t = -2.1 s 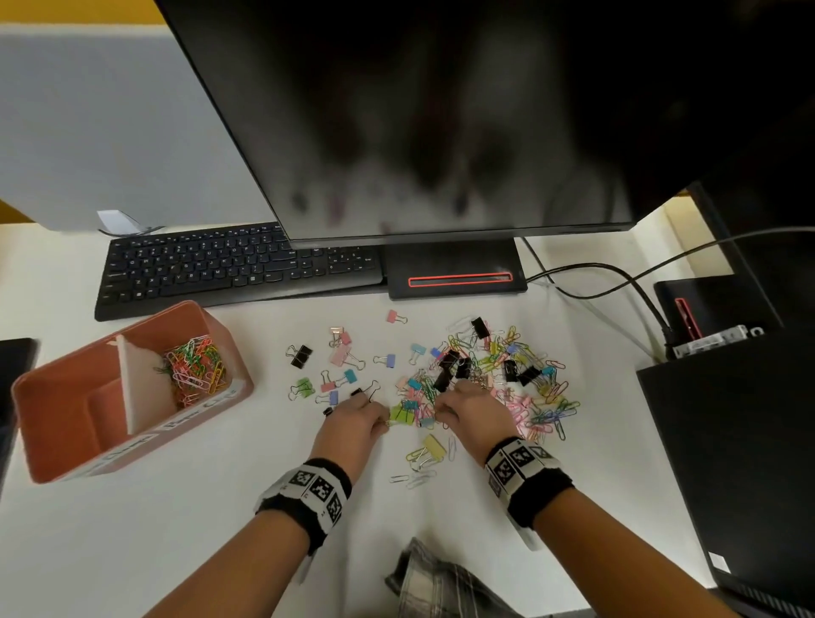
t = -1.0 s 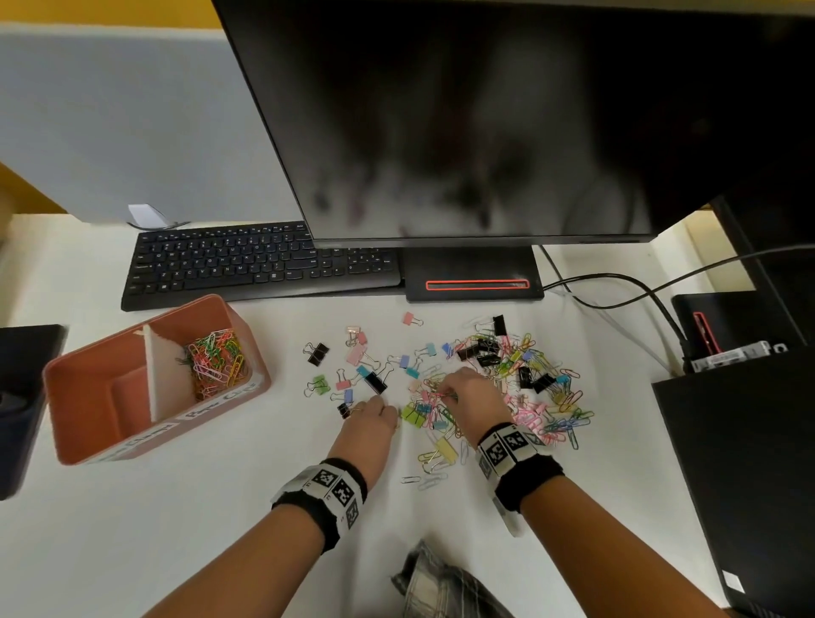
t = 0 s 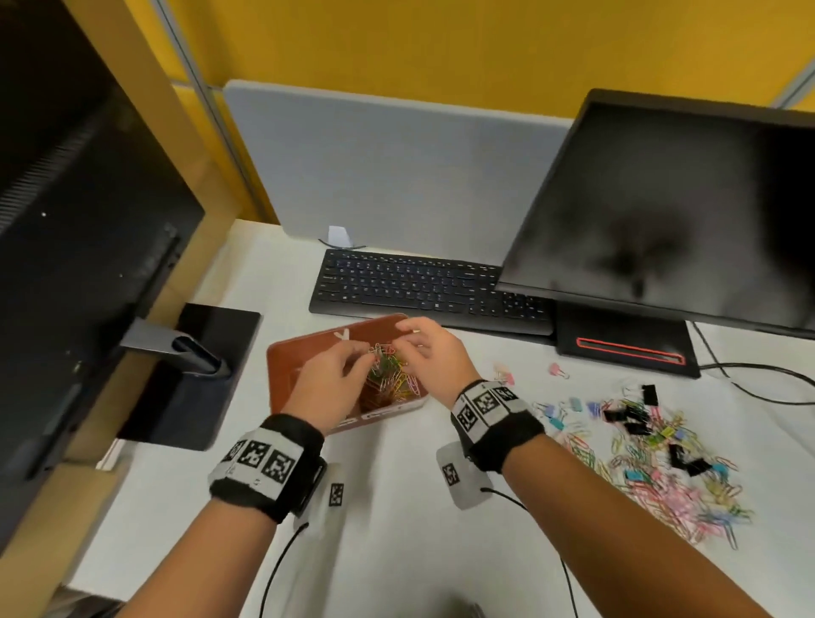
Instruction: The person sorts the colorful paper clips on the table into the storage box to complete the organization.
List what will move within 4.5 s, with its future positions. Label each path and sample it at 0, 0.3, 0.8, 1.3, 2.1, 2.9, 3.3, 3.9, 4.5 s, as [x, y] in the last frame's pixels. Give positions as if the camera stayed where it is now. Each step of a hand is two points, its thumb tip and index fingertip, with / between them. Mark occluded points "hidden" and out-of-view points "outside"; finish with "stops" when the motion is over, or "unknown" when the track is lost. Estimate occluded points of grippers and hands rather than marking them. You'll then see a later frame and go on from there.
large yellow binder clip: [592, 511] [592, 511] [592, 511] [592, 511] [545, 472] [536, 471] stops
green paper clips: hidden hidden hidden hidden [611, 484] [626, 510] [602, 491] [582, 453] hidden
left hand: [369, 353]/[373, 348] [459, 432]/[459, 433] [570, 541]/[562, 509] [580, 522]/[564, 490] [523, 474]/[516, 458] [561, 508]/[559, 503] [557, 491]/[553, 489] [506, 441]/[504, 446] [401, 350]/[412, 342]
right hand: [394, 344]/[394, 331] [524, 419]/[521, 413] [642, 550]/[622, 505] [611, 518]/[599, 458] [618, 491]/[606, 479] [633, 512]/[612, 493] [619, 492]/[604, 486] [581, 456]/[571, 451] [427, 358]/[424, 343]

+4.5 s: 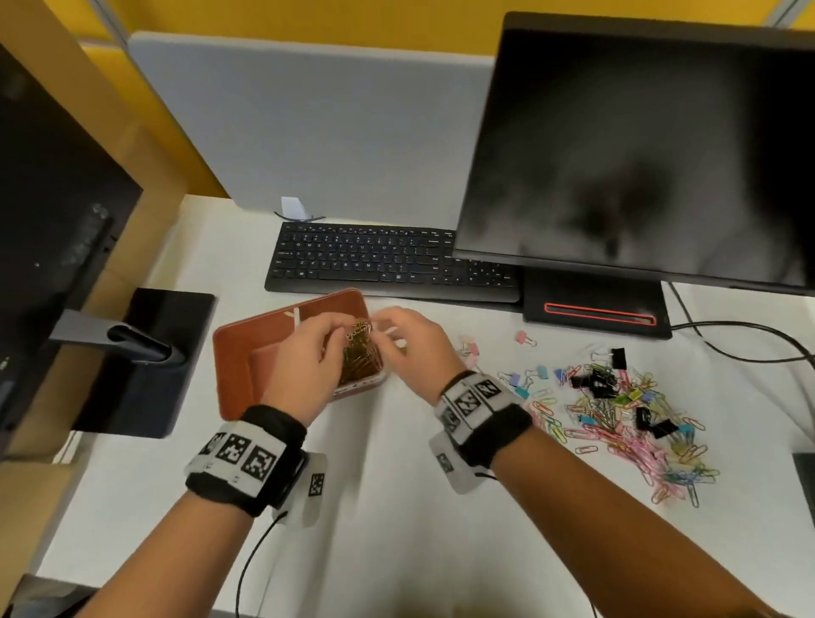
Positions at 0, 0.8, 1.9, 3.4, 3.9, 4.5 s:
green binder clip: [521, 435] [518, 433] hidden [485, 403] stops
yellow paper clips: hidden hidden hidden [552, 438] [557, 434] [523, 399]
left hand: [344, 328]/[356, 319] [525, 445]/[531, 426] [507, 418]/[515, 418] [532, 452]/[522, 449] [516, 438]/[512, 440] [457, 386]/[456, 388]
right hand: [374, 335]/[373, 319] [562, 443]/[557, 437] [575, 437]/[560, 433] [551, 439]/[540, 418] [560, 433]/[548, 427] [522, 400]/[509, 400]

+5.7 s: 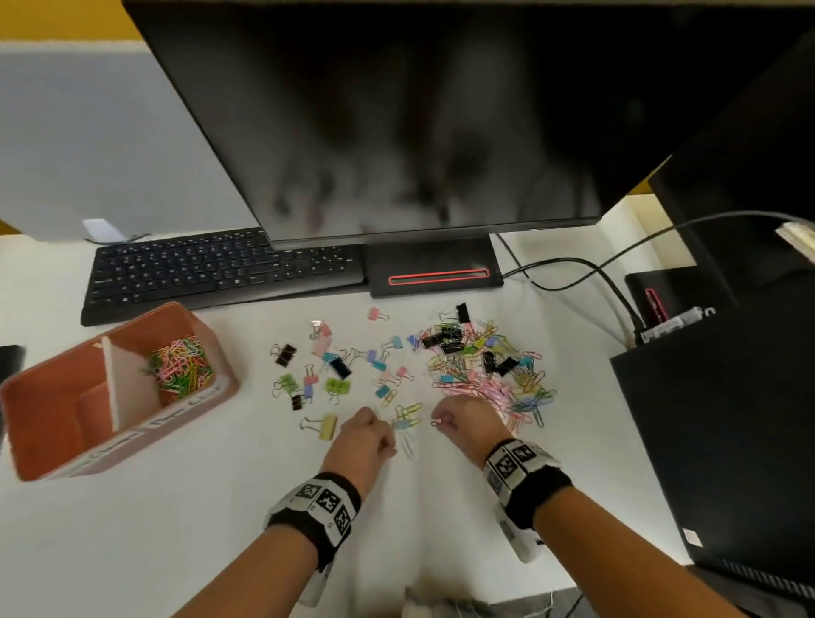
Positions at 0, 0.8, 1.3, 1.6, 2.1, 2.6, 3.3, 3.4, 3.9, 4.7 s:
yellow paper clips: hidden [404, 415] [420, 422] [420, 421] [403, 394] [407, 397] [404, 433] [406, 431] hidden hidden
left hand: [391, 447]/[390, 448] [386, 394]/[384, 392] [368, 401]/[371, 405] [377, 378]/[383, 364] [380, 381]/[385, 368] [373, 375]/[372, 383] [368, 441]/[364, 444] [371, 448]/[366, 451] [358, 442]/[355, 447] [184, 353]/[198, 329]
right hand: [439, 422]/[434, 419] [412, 413]/[408, 410] [430, 412]/[423, 413] [428, 412]/[416, 412] [413, 394]/[395, 386] [415, 392]/[409, 392] [405, 435]/[400, 426] [408, 431]/[404, 424] [430, 426]/[415, 425] [216, 369]/[205, 357]

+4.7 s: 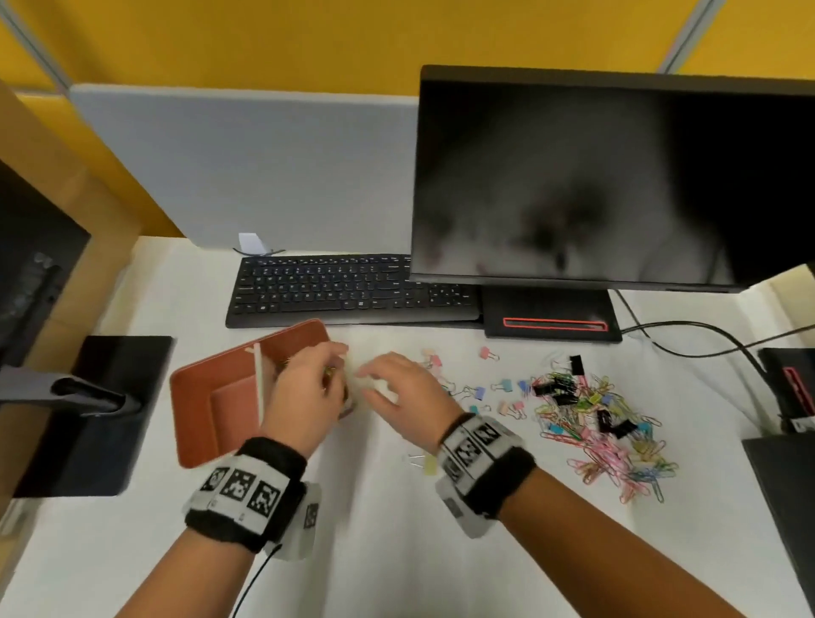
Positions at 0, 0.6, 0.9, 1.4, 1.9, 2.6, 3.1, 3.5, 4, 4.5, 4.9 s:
left hand: [336, 372]/[350, 351] [577, 429]/[589, 388] [548, 441]/[557, 419] [516, 411]/[518, 401] [538, 402]/[533, 388] [556, 406]/[545, 390] [543, 390]/[537, 389] [521, 402]/[533, 393] [385, 384]/[384, 385] [320, 342]/[327, 336] [545, 383]/[550, 363]
right hand: [364, 393]/[353, 378] [602, 416]/[591, 392] [585, 459]/[580, 415] [627, 439]/[624, 420] [603, 439]/[576, 416] [594, 431]/[582, 425] [596, 429]/[586, 428] [604, 421]/[597, 415] [454, 386]/[447, 381] [357, 370]/[352, 355] [591, 379]/[583, 348]

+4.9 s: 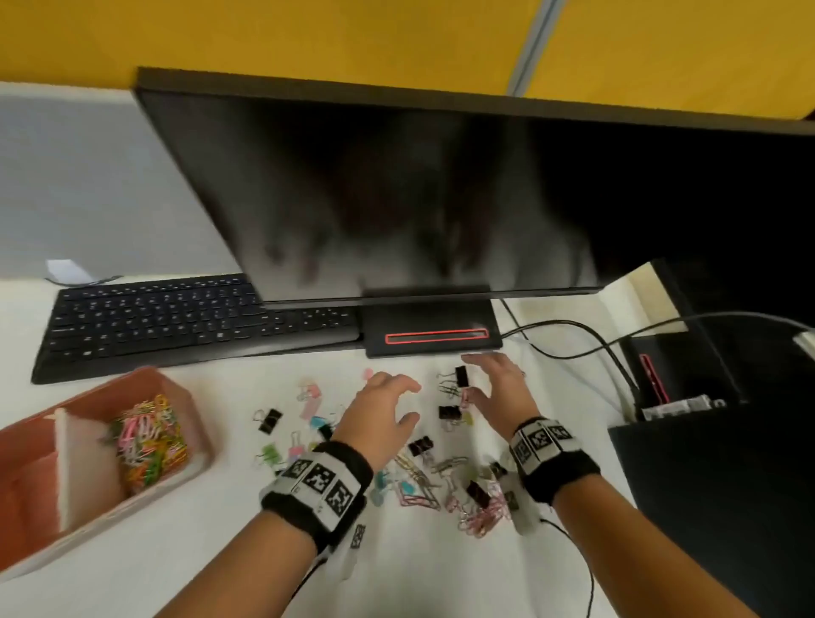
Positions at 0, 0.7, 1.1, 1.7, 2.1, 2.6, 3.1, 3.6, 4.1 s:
black binder clip: [461, 376] [518, 378] stops
black binder clip: [450, 413] [415, 392] [405, 398] [389, 406] stops
pink paper clips: hidden [473, 393] [473, 393] [471, 403] [471, 404] [244, 414] hidden hidden hidden
green and white paper clips: hidden [454, 390] [454, 390] [454, 405] [450, 402] [159, 423] hidden hidden hidden
left hand: [417, 409]/[422, 386] [413, 399]/[423, 378] [459, 404]/[448, 365] [446, 403]/[446, 403] [442, 400]/[448, 401] [166, 437]/[158, 439] [207, 440]/[221, 421] [417, 465]/[422, 445] [411, 461]/[410, 451]
right hand: [471, 391]/[462, 360] [522, 385]/[518, 362] [481, 403]/[456, 382] [476, 405]/[473, 402] [477, 405]/[477, 407] [257, 418]/[254, 416] [306, 429]/[301, 414] [456, 424]/[454, 409] [459, 426]/[453, 427]

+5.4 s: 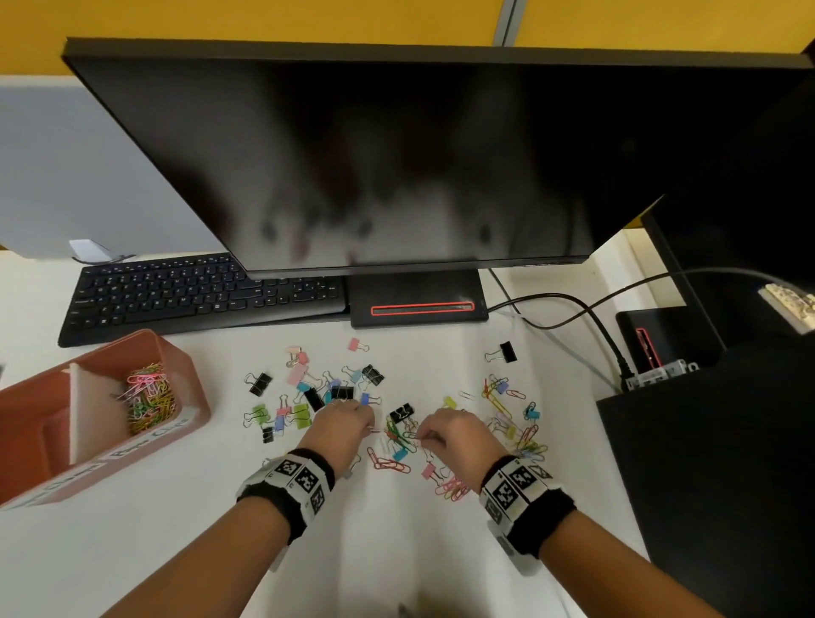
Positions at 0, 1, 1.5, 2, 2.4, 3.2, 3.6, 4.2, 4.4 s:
red paper clip: hidden [342, 413] [342, 413] [342, 413] [342, 413] [342, 413] [342, 413] [383, 411] [420, 419]
left hand: [365, 425]/[368, 424] [357, 480]/[359, 469] [207, 434]/[204, 435] [113, 409]/[122, 379] [311, 432]/[314, 417] [321, 427]/[327, 409] [322, 418]/[325, 418] [373, 412]/[384, 412] [411, 421]/[416, 408]
right hand: [424, 435]/[416, 431] [412, 454]/[405, 454] [318, 428]/[315, 431] [111, 398]/[113, 374] [372, 449]/[372, 427] [382, 438]/[376, 440] [370, 444]/[366, 444] [470, 396]/[466, 383] [468, 394]/[465, 399]

